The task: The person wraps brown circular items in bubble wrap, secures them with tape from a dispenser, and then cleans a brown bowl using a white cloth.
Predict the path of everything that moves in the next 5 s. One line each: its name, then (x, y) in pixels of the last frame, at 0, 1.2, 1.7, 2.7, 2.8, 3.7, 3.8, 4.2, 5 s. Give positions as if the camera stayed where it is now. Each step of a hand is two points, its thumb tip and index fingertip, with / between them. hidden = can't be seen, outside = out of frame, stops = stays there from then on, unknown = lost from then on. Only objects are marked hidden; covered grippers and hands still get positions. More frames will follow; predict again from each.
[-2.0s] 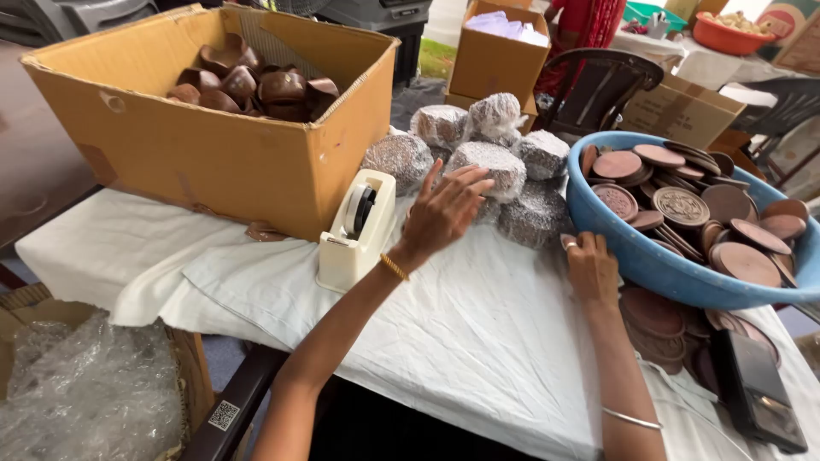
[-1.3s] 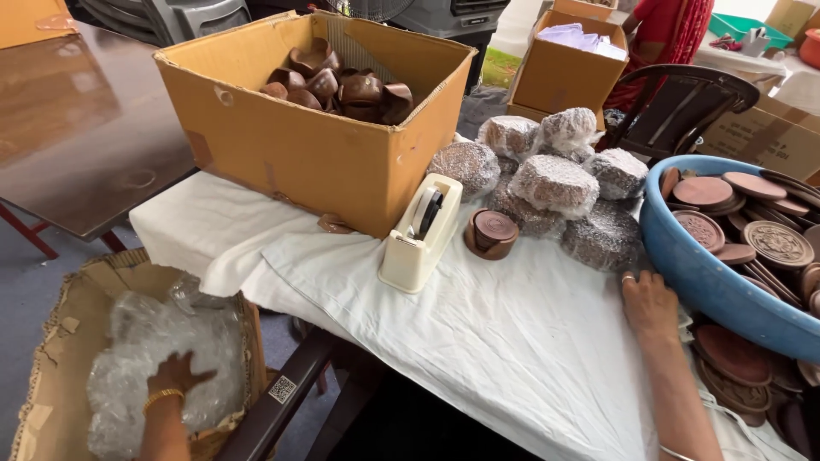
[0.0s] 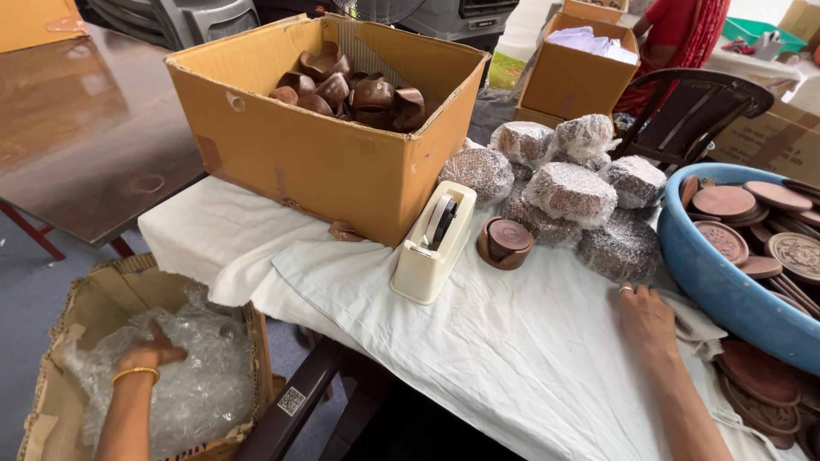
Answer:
clear bubble wrap sheet: (143, 341) hidden (709, 222) (654, 277) (647, 281) (578, 250) (582, 253) (570, 253) (572, 274)
right hand: (633, 300)/(626, 287) (629, 292)/(626, 286) (612, 281)/(638, 264) (638, 283)/(643, 290) (632, 289)/(634, 300) (635, 260)/(635, 259) (641, 257)/(632, 252) (623, 260)/(623, 243) (661, 272)/(649, 258)

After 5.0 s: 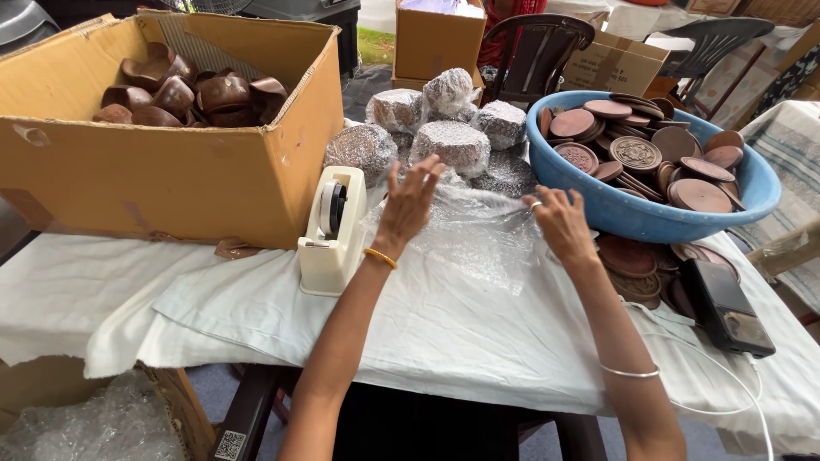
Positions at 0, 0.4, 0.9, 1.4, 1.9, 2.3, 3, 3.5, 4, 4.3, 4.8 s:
clear bubble wrap sheet: (474, 230) (466, 244) (516, 227) (489, 234) (470, 216) (557, 202) (509, 206) (468, 195) (483, 195) (483, 218) (471, 217)
brown round coaster set in holder: (404, 207) (404, 207) (422, 209) (425, 206) (427, 203) (447, 226) (487, 248) stops
left hand: (419, 187)/(437, 161) (483, 253)/(497, 232) (503, 243)/(512, 226) (446, 196)/(447, 170) (425, 176)/(393, 172) (442, 187)/(425, 192) (444, 204)/(447, 198) (414, 189)/(407, 176) (432, 183)/(440, 180) (429, 183)/(429, 179) (408, 184)/(421, 180)
right hand: (545, 207)/(532, 197) (525, 194)/(520, 181) (434, 201)/(444, 188) (460, 203)/(467, 180) (480, 214)/(504, 204) (569, 164)/(587, 156) (541, 178)/(535, 171) (489, 211)/(505, 184) (514, 191)/(526, 180) (536, 218)/(498, 215) (501, 221)/(514, 196)

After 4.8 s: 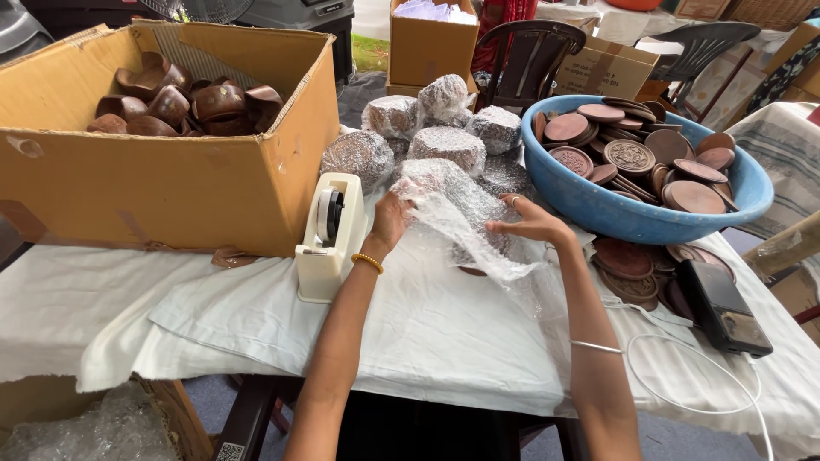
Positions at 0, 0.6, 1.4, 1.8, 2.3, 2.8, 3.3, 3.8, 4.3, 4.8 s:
clear bubble wrap sheet: (464, 220) (473, 227) (464, 244) (468, 250) (476, 245) (481, 248) (486, 247) (490, 237) (485, 236) (481, 236)
brown round coaster set in holder: (477, 251) (477, 251) (474, 247) (474, 254) (475, 244) (481, 246) (486, 245) (487, 227) (492, 230) (481, 237)
left hand: (400, 189)/(414, 184) (399, 198)/(409, 189) (389, 197)/(394, 182) (488, 212)/(486, 192) (480, 274)/(468, 215) (470, 284)/(460, 218) (475, 279)/(462, 224) (483, 242)/(463, 227) (463, 204)/(460, 207) (459, 209)/(432, 217)
right hand: (493, 224)/(506, 198) (505, 210)/(533, 181) (478, 281)/(461, 218) (474, 285)/(472, 238) (481, 286)/(470, 220) (495, 281)/(496, 225) (497, 281)/(505, 242) (506, 242)/(521, 242) (522, 215)/(513, 226) (524, 214)/(525, 228)

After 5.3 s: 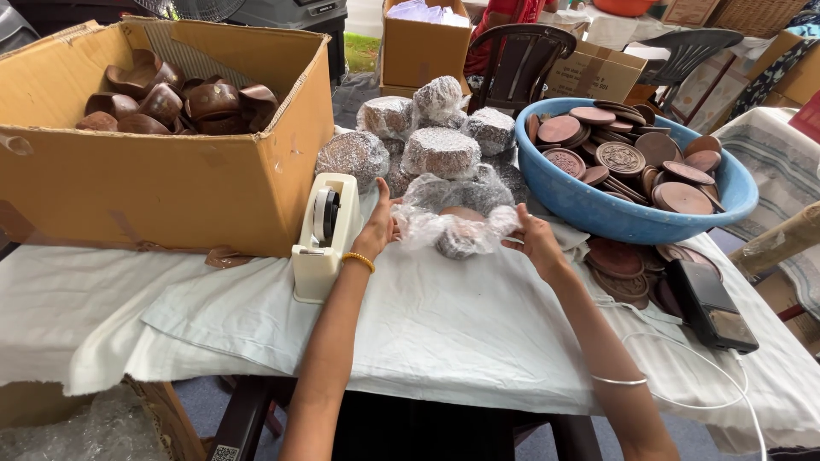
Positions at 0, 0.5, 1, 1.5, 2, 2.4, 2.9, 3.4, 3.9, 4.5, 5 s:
clear bubble wrap sheet: (456, 224) (453, 223) (454, 227) (446, 220) (443, 207) (449, 211) (446, 209) (458, 207) (466, 211) stops
left hand: (376, 178)/(404, 201) (373, 179)/(404, 196) (389, 186)/(432, 205) (425, 232)/(422, 210) (446, 216)/(424, 209) (452, 221)/(415, 169) (446, 208)/(401, 180) (448, 205)/(446, 200) (462, 227)/(456, 202) (466, 229)/(448, 202) (471, 229)/(455, 201)
right hand: (522, 207)/(506, 223) (468, 239)/(484, 215) (482, 222)/(482, 229) (464, 212)/(478, 207) (452, 207)/(478, 197) (470, 209)/(476, 208) (457, 214)/(467, 214) (455, 223)/(473, 219) (488, 202)/(478, 208) (471, 206)/(470, 194) (462, 212)/(489, 192)

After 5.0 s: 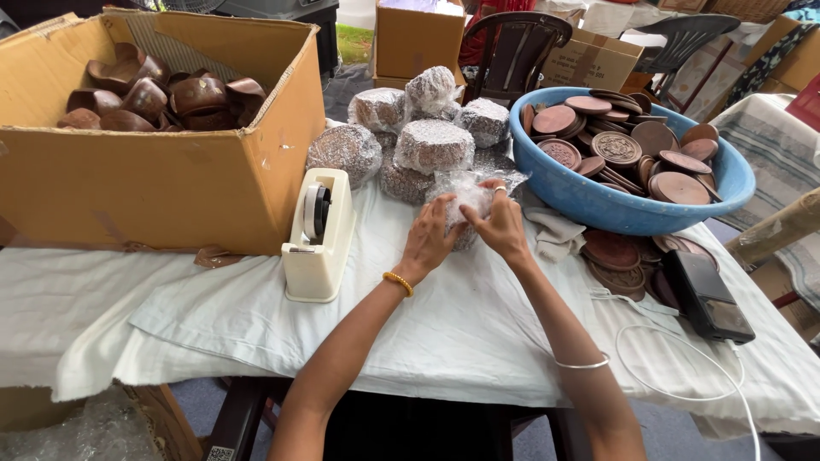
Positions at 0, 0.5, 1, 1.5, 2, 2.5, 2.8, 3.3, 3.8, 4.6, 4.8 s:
clear bubble wrap sheet: (468, 205) (469, 206) (477, 206) (476, 205) (466, 208) (459, 212) (452, 215) (450, 215) (451, 211) (469, 214) (467, 220)
left hand: (469, 224)/(452, 196) (470, 228)/(449, 184) (471, 231)/(469, 192) (480, 246)/(476, 196) (480, 252)/(475, 208) (449, 218)/(448, 194) (436, 203)/(460, 177) (438, 214)/(439, 206) (450, 207)/(425, 201) (465, 232)/(447, 185) (463, 230)/(450, 187)
right hand: (460, 207)/(487, 186) (483, 195)/(488, 187) (510, 187)/(520, 209) (502, 188)/(500, 204) (477, 201)/(474, 194) (451, 214)/(467, 193) (450, 217)/(460, 202) (451, 221)/(457, 211) (456, 213)/(466, 213) (461, 217)/(466, 196) (463, 216)/(467, 195)

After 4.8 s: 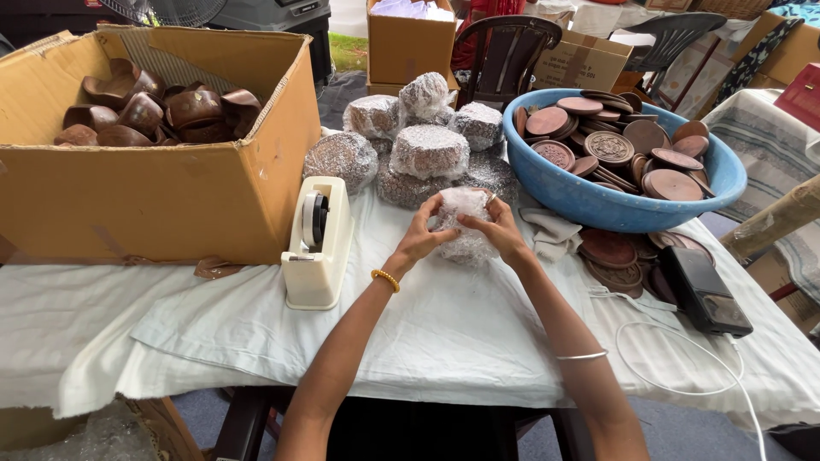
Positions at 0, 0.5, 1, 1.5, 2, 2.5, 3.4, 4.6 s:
brown round coaster set in holder: (464, 233) (459, 235) (457, 234) (458, 227) (457, 223) (460, 225) (467, 216) (469, 218)
cream tape dispenser: (316, 242) (316, 242) (316, 242) (316, 242) (316, 242) (316, 242) (313, 240) (339, 231)
left hand: (460, 233)/(445, 191) (457, 227)/(450, 203) (449, 223)/(444, 188) (445, 224)/(444, 195) (459, 234)/(446, 196) (454, 225)/(448, 197) stops
right hand: (459, 220)/(462, 198) (457, 218)/(455, 200) (449, 253)/(449, 209) (466, 254)/(468, 181) (473, 236)/(464, 193) (471, 244)/(460, 207) (304, 284)/(317, 244) (351, 219)/(353, 226)

